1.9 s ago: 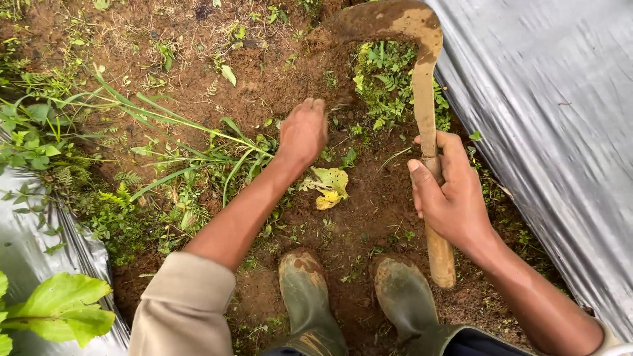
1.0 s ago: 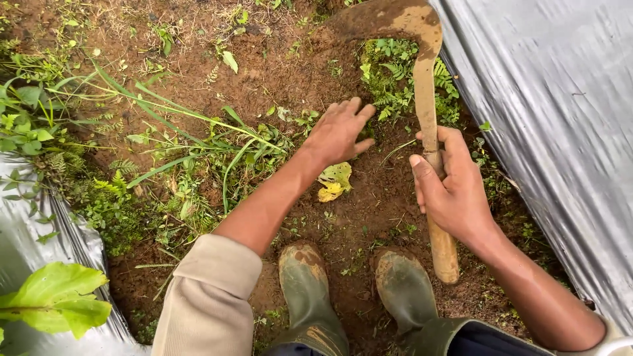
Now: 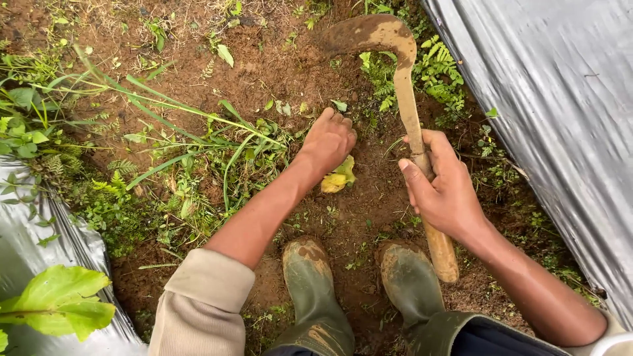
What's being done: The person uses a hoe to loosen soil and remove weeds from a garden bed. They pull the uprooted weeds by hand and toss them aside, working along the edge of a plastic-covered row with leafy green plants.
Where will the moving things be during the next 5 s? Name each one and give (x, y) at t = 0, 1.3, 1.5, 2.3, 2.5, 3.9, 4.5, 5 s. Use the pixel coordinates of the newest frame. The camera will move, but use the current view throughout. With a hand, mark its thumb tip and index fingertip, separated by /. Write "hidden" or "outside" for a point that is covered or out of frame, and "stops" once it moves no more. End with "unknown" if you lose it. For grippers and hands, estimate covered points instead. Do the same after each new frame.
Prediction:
curved sickle with wooden handle: (408, 109) (414, 110) (421, 104) (419, 105) (413, 105) (418, 106) (425, 100) (429, 98)
left hand: (347, 152)/(340, 143) (335, 144)/(331, 126) (329, 140)/(325, 139) (338, 137)/(348, 128) (338, 119)/(340, 117) (371, 123)/(354, 110) (298, 126)/(289, 124) (354, 156)/(353, 127)
right hand: (407, 166)/(405, 139) (411, 164)/(410, 137) (415, 160)/(416, 133) (415, 161)/(415, 133) (412, 162)/(412, 134) (416, 161)/(418, 134) (420, 156)/(420, 129) (422, 154)/(424, 127)

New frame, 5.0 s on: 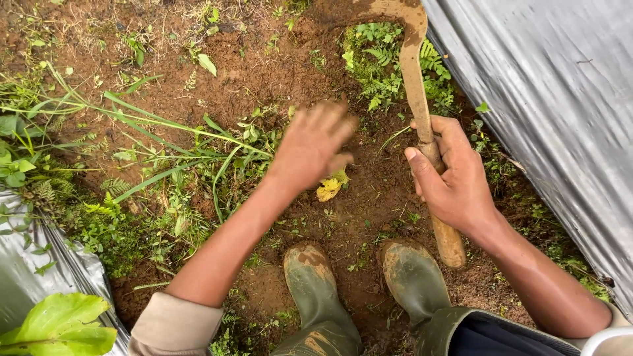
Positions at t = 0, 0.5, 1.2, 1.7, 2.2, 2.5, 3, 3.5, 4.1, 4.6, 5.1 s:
curved sickle with wooden handle: (416, 95) (449, 81) (572, 23) (563, 63) (567, 86) (526, 78) (523, 88) (544, 90) (555, 74) (524, 88) (525, 77)
left hand: (346, 157)/(343, 128) (301, 180)/(302, 168) (434, 92)/(389, 65) (406, 62)/(393, 69) (376, 92)/(371, 92) (418, 65)/(374, 64) (406, 73)/(392, 88) (393, 74)/(386, 97) (427, 28)/(390, 48) (344, 57)/(344, 74) (395, 6)/(354, 13)
right hand: (414, 153)/(414, 124) (439, 147)/(442, 119) (535, 121)/(548, 65) (525, 153)/(536, 109) (527, 161)/(539, 119) (499, 157)/(508, 116) (498, 161)/(504, 121) (517, 158)/(524, 123) (517, 147)/(534, 110) (490, 159)/(507, 125) (492, 149)/(516, 107)

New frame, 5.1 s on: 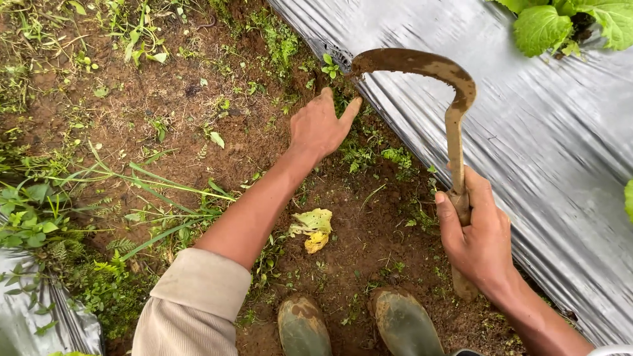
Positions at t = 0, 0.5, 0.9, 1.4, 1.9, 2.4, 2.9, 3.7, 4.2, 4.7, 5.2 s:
curved sickle with wooden handle: (455, 146) (433, 141) (436, 139) (421, 125) (397, 124) (412, 157) (410, 173) (422, 171) (440, 159) (449, 151) (441, 157)
left hand: (361, 100)/(333, 103) (312, 117)/(312, 122) (280, 130)/(276, 140) (322, 99)/(322, 99) (311, 156)/(306, 158) (312, 133)/(311, 137) (335, 132)/(332, 130) (347, 143)/(344, 149) (386, 148)/(378, 170) (328, 156)/(320, 154) (350, 153)/(340, 177)
right hand: (442, 199)/(453, 167) (422, 192)/(433, 158) (426, 190)/(435, 156) (416, 180)/(424, 148) (393, 184)/(402, 148) (407, 201)/(413, 167) (414, 211)/(416, 173) (425, 211)/(428, 177) (436, 204)/(446, 168) (443, 201)/(454, 165) (439, 205)/(448, 169)

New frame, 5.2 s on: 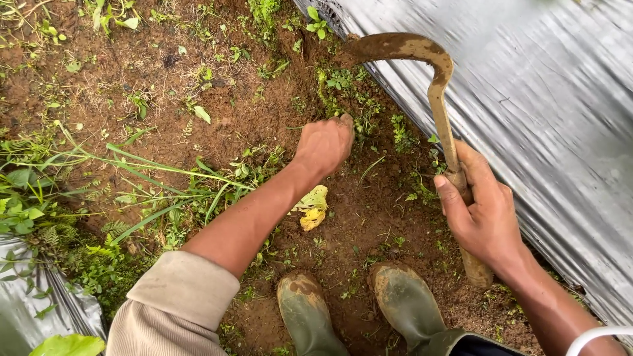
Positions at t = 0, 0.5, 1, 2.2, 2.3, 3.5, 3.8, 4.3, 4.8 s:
curved sickle with wooden handle: (443, 129) (456, 115) (471, 117) (467, 121) (465, 122) (462, 125) (487, 120) (557, 103) (568, 104)
left hand: (346, 126)/(335, 153) (353, 146)/(323, 147) (330, 139)/(328, 144) (319, 142)/(324, 137) (310, 152)/(298, 159) (311, 140)/(293, 115) (286, 170)/(286, 163) (421, 161)/(391, 165) (404, 151)/(398, 153)
right hand: (440, 182)/(450, 142) (447, 172)/(460, 133) (458, 176)/(474, 137) (454, 178)/(469, 139) (452, 177)/(467, 138) (450, 181)/(463, 142) (471, 177)/(488, 136) (529, 147)/(552, 111) (543, 138)/(557, 106)

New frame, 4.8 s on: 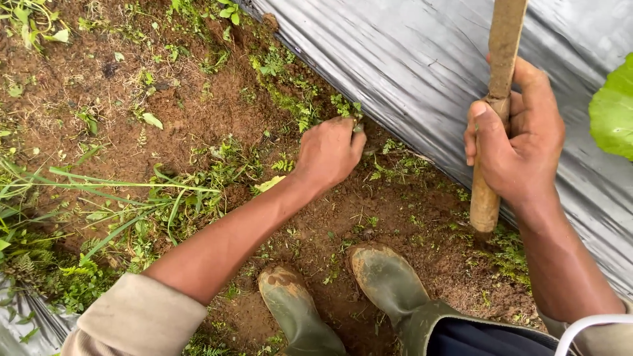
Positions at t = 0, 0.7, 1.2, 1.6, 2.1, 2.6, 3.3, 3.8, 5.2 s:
curved sickle with wooden handle: (502, 59) (503, 61) (502, 60) (501, 57) (501, 55) (502, 54) (512, 49) (505, 47) outside
small broad-leaved weed seedling: (229, 11) (229, 11) (229, 11) (229, 11) (229, 11) (229, 11) (230, 11) (205, 114) hidden
left hand: (359, 130)/(357, 132) (316, 200)/(318, 195) (323, 120)/(331, 131) (346, 107)/(340, 110) (355, 109)/(346, 115) (244, 109)/(251, 111) (240, 8)/(233, 2) (213, 107)/(220, 124) (131, 138)/(133, 133)
right hand: (482, 101)/(492, 63) (482, 100)/(489, 62) (482, 103)/(487, 67) (480, 104)/(485, 66) (477, 105)/(482, 68) (479, 107)/(483, 72) (481, 109)/(487, 79) (476, 107)/(481, 80) (107, 30)/(95, 27)

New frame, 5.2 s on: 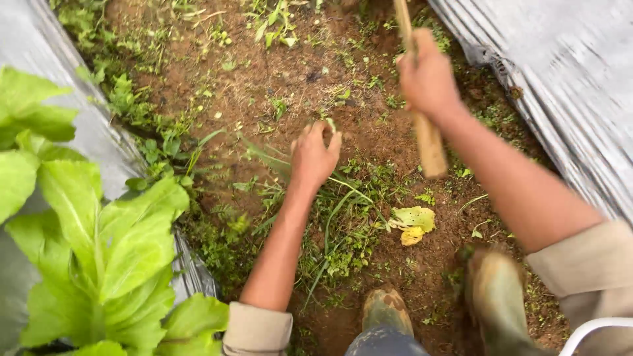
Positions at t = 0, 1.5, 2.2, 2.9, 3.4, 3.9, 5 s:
curved sickle with wooden handle: (404, 20) (414, 70) (423, 91) (409, 86) (397, 117) (399, 129) (422, 108)
left hand: (340, 134)/(333, 131) (345, 64)/(342, 75) (344, 73)/(342, 81) (326, 110)/(329, 121) (333, 117)/(315, 116) (329, 116)/(314, 108) (329, 103)/(327, 100)
right hand: (411, 58)/(404, 53) (411, 105)/(409, 85) (414, 125)/(415, 106) (405, 113)/(403, 98) (394, 138)/(391, 131) (399, 148)/(394, 144) (417, 139)/(415, 130)

